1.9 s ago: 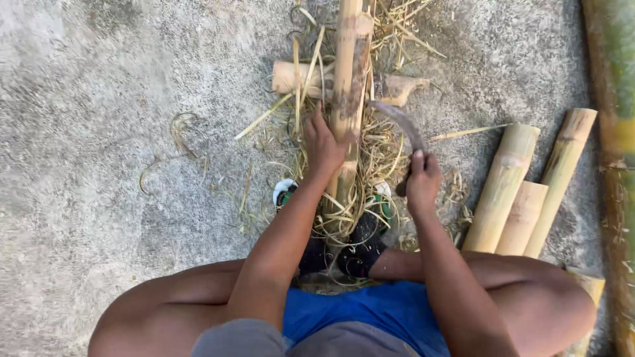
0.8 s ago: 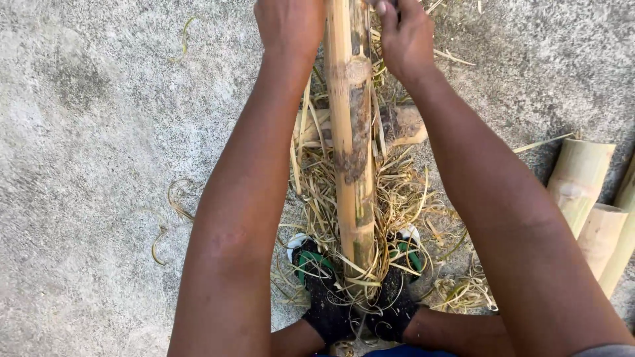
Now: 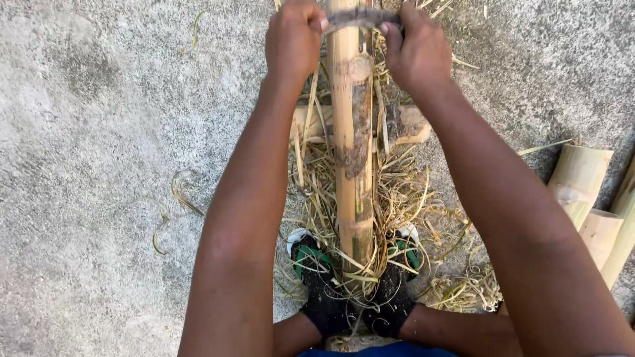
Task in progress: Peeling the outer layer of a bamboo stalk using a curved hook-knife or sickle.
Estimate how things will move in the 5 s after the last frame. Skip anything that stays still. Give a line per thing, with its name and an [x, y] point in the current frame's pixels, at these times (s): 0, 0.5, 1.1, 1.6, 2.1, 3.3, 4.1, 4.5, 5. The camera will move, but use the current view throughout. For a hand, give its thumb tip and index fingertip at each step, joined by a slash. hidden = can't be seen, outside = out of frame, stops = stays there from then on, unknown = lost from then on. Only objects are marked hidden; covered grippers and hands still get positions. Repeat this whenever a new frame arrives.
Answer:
curved sickle: [375, 17] [377, 87] [374, 168] [385, 158] [383, 199] [377, 241] [388, 257] [389, 270] [407, 240]
long partly peeled bamboo stalk: [353, 134] [353, 134] [353, 134] [353, 134] [353, 134] [353, 134] [353, 134] [353, 134] [361, 183]
left hand: [321, 23]/[320, 20] [329, 89]/[330, 93] [333, 164]/[334, 161] [340, 156]/[344, 160] [341, 201]/[343, 202] [338, 244]/[339, 248] [353, 251]/[353, 252] [351, 262]/[351, 263] [362, 261]/[356, 255]
right hand: [388, 26]/[394, 29] [390, 97]/[394, 102] [386, 167]/[394, 171] [395, 181]/[398, 183] [395, 216]/[400, 219] [391, 263]/[393, 256] [399, 267]/[406, 268] [398, 276]/[405, 274] [421, 262]/[417, 270]

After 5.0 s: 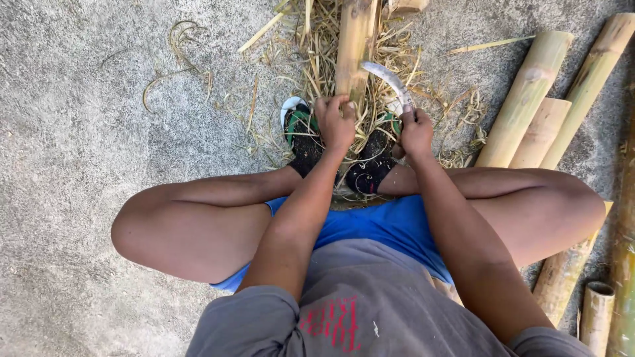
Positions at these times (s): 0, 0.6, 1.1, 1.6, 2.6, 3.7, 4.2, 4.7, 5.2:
curved sickle: [397, 85] [372, 89] [349, 84] [359, 99] outside outside outside outside outside
long partly peeled bamboo stalk: [355, 55] [354, 66] [354, 66] [354, 66] outside outside stops
dark green and tan bamboo strip: hidden [322, 100] [198, 56] [206, 55] [246, 18] stops
left hand: [352, 108]/[347, 103] [330, 164]/[329, 163] [198, 74]/[132, 73] [243, 85]/[177, 74] [377, 58]/[343, 28] outside outside outside outside
right hand: [406, 106]/[401, 117] [386, 106]/[393, 109] [363, 95]/[370, 100] [373, 114]/[378, 118] [425, 24]/[416, 38] outside outside outside outside

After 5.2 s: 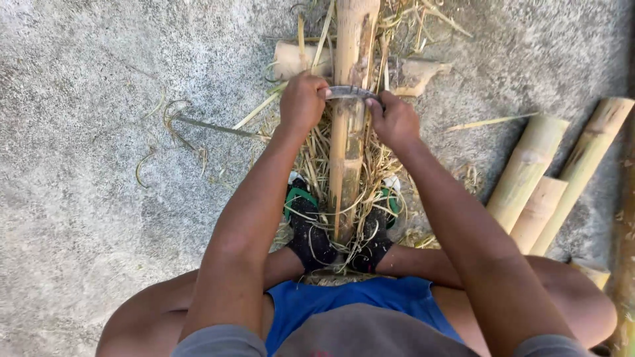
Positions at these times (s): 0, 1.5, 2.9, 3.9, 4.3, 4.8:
curved sickle: [361, 93] [361, 173] [365, 167] [362, 167] [358, 194] [360, 195]
flat tan bamboo strip: hidden [341, 212] [341, 212] [341, 212] [341, 212] [375, 246]
left hand: [328, 87]/[327, 90] [333, 163]/[332, 167] [329, 162]/[333, 161] [328, 169]/[331, 171] [329, 190]/[330, 190] [333, 193]/[334, 193]
right hand: [369, 101]/[377, 111] [371, 176]/[373, 185] [373, 167]/[380, 173] [375, 177]/[381, 173] [370, 201]/[375, 196] [371, 201]/[378, 198]

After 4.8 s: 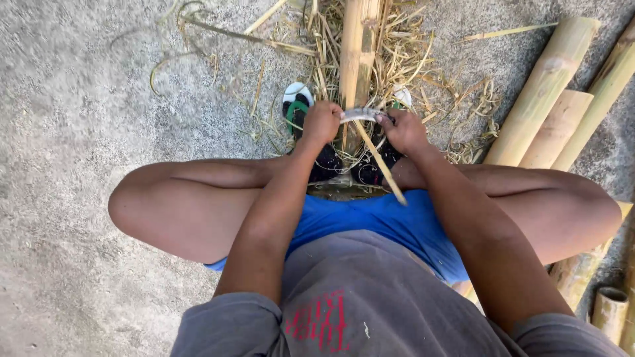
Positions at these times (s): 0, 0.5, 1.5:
curved sickle: [367, 114] [408, 66] [444, 23]
long partly peeled bamboo stalk: [358, 58] [356, 57] [371, 48]
flat tan bamboo strip: [380, 162] [348, 123] outside
left hand: [341, 112]/[341, 114] [356, 105]/[349, 94] [270, 21]/[225, 6]
right hand: [378, 116]/[385, 117] [421, 83]/[415, 100] [451, 60]/[437, 75]

